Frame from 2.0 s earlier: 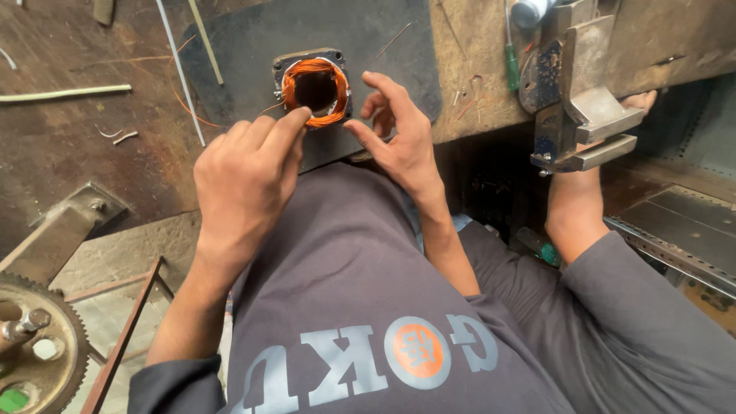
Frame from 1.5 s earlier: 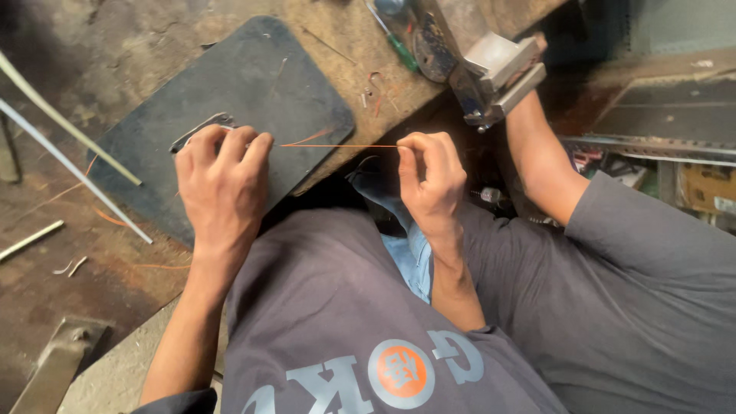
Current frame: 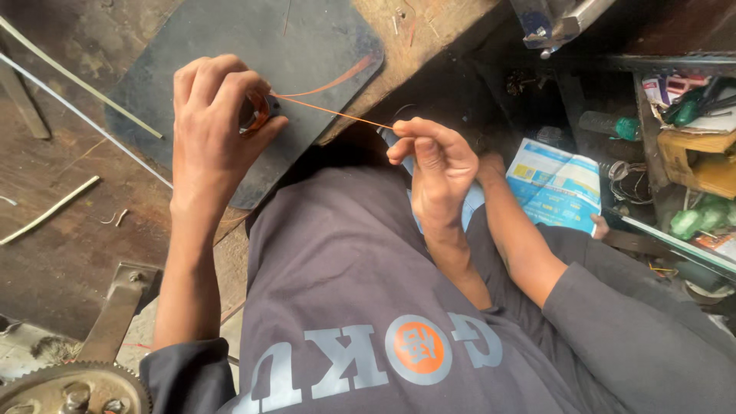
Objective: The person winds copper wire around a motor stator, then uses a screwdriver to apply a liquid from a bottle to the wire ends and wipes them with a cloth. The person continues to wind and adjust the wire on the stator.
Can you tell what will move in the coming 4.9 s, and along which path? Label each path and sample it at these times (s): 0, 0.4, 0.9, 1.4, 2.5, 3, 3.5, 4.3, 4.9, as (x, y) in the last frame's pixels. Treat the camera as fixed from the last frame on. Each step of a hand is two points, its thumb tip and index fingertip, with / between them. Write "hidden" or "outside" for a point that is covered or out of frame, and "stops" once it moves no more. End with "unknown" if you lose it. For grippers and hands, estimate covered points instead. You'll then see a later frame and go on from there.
motor stator with copper windings: (251, 109) (236, 110) (227, 107) stops
left hand: (275, 126)/(256, 83) (246, 170)/(206, 112) (290, 226)/(268, 207) outside (197, 252)/(209, 231) (306, 365)/(328, 360) unknown
right hand: (426, 141)/(416, 124) (465, 187)/(465, 168) (331, 122)/(329, 113) (385, 124)/(382, 111) (389, 201)/(380, 198) (374, 234)/(361, 227) (366, 244)/(353, 237) (419, 182)/(411, 165) (269, 131)/(265, 120)

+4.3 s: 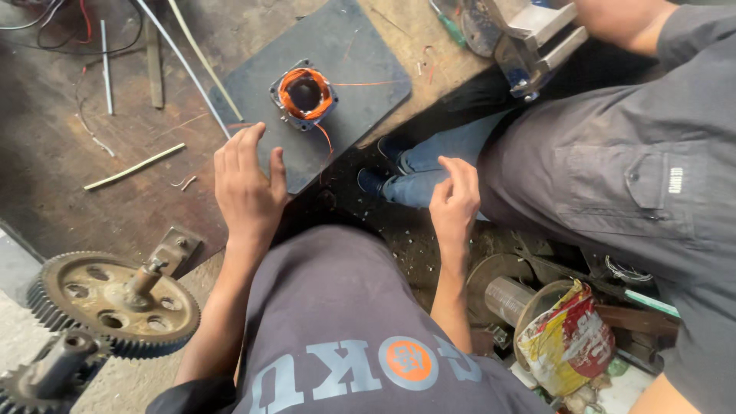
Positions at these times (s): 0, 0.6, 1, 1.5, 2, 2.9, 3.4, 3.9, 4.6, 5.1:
left hand: (276, 151)/(261, 126) (283, 122)/(275, 106) (284, 120)/(281, 110) (236, 130)/(244, 131) (219, 139)/(220, 144) (241, 128)/(229, 111) (274, 140)/(271, 126) (270, 159)/(268, 145) (265, 141)/(267, 137) (274, 136)/(271, 130)
right hand: (444, 177)/(438, 160) (326, 128)/(322, 124) (332, 136)/(331, 135) (382, 150)/(378, 155) (372, 157)/(367, 162) (377, 136)/(375, 102) (345, 118)/(340, 62) (313, 137)/(302, 105) (335, 150)/(342, 145) (366, 182)/(372, 177)

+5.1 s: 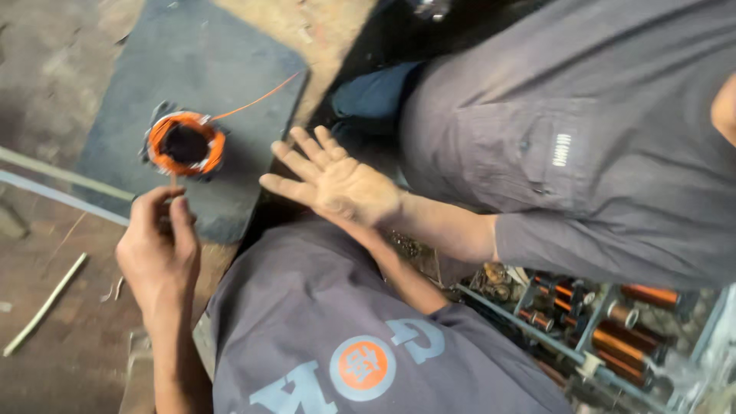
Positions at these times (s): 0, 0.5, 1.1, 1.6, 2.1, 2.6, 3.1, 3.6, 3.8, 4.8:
left hand: (180, 199)/(173, 193) (167, 203)/(173, 196) (129, 233)/(148, 220) (172, 222)/(181, 210) (206, 194)/(235, 177) (221, 194)/(237, 180) (215, 195)/(219, 187) (212, 195)/(220, 189) (212, 192)/(228, 183) (201, 192)/(203, 180)
right hand: (306, 181)/(310, 173) (321, 185)/(319, 175) (247, 201)/(251, 200) (270, 298)/(252, 281) (291, 297)/(276, 279) (263, 228)/(251, 219) (224, 219)/(237, 210) (246, 226)/(255, 224) (249, 237)/(259, 235) (217, 218)/(209, 210)

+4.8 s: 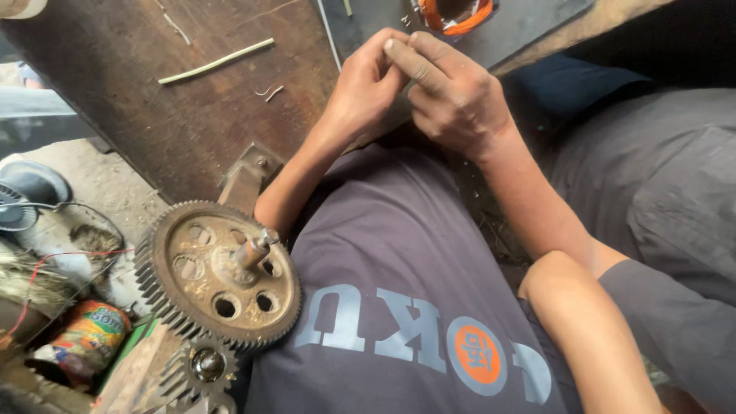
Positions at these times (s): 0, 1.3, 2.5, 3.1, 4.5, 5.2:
motor stator with copper windings: (455, 12) outside outside outside outside outside
left hand: (408, 56)/(416, 46) (429, 63)/outside (470, 42)/(481, 19) (464, 51)/(469, 40) outside outside
right hand: (413, 92)/(414, 78) (542, 139)/(506, 127) (491, 99)/(493, 61) (521, 60)/(667, 31) outside outside

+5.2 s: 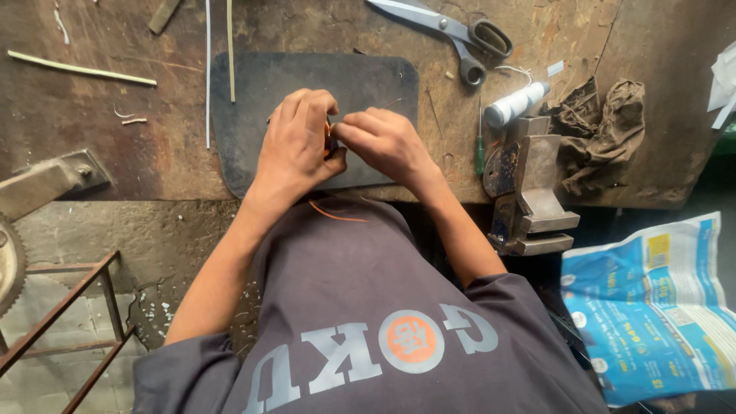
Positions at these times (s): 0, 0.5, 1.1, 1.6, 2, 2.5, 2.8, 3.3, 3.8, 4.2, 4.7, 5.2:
motor stator with copper windings: (324, 138) (326, 142) (302, 135) (305, 137) (306, 136) (306, 138) (305, 142) (298, 131) (294, 123) stops
left hand: (336, 149)/(329, 108) (330, 153)/(331, 130) (331, 146)/(330, 136) (330, 146)/(333, 135) (330, 149)/(334, 140) (329, 151)/(332, 142) (320, 151)/(326, 141) (331, 139)/(333, 124) (336, 156)/(277, 98) (295, 151)/(283, 74) (214, 186)/(202, 172) (270, 144)/(270, 133)
right hand: (345, 139)/(337, 129) (343, 146)/(344, 139) (348, 141)/(352, 138) (338, 168)/(340, 158) (364, 150)/(368, 144) (398, 170)/(403, 172) (406, 185)/(409, 168) (334, 140)/(340, 119) (427, 135)/(433, 103) outside unknown

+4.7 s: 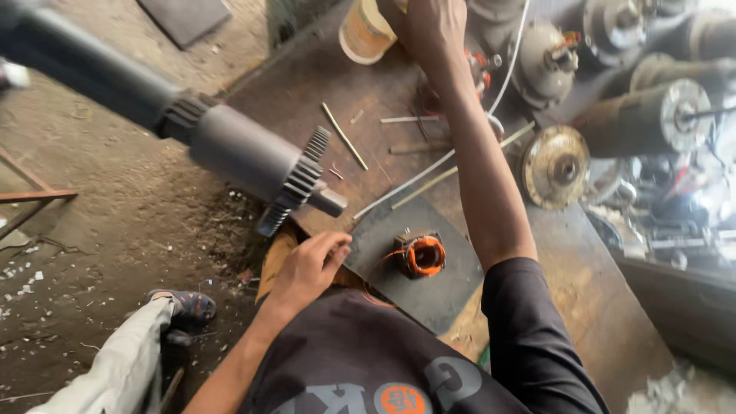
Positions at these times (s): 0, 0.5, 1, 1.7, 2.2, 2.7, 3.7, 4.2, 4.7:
thin copper wire strand: hidden hidden (386, 259) (386, 269) (386, 275) (398, 276) (408, 283) (391, 276) (417, 186)
left hand: (351, 254)/(348, 239) (396, 257)/(396, 250) (365, 268)/(367, 263) (414, 253)/(431, 247) (407, 251)/(408, 245) (393, 277)/(389, 271) (393, 286)/(405, 280) (347, 313)/(347, 283) (376, 351)/(394, 333)

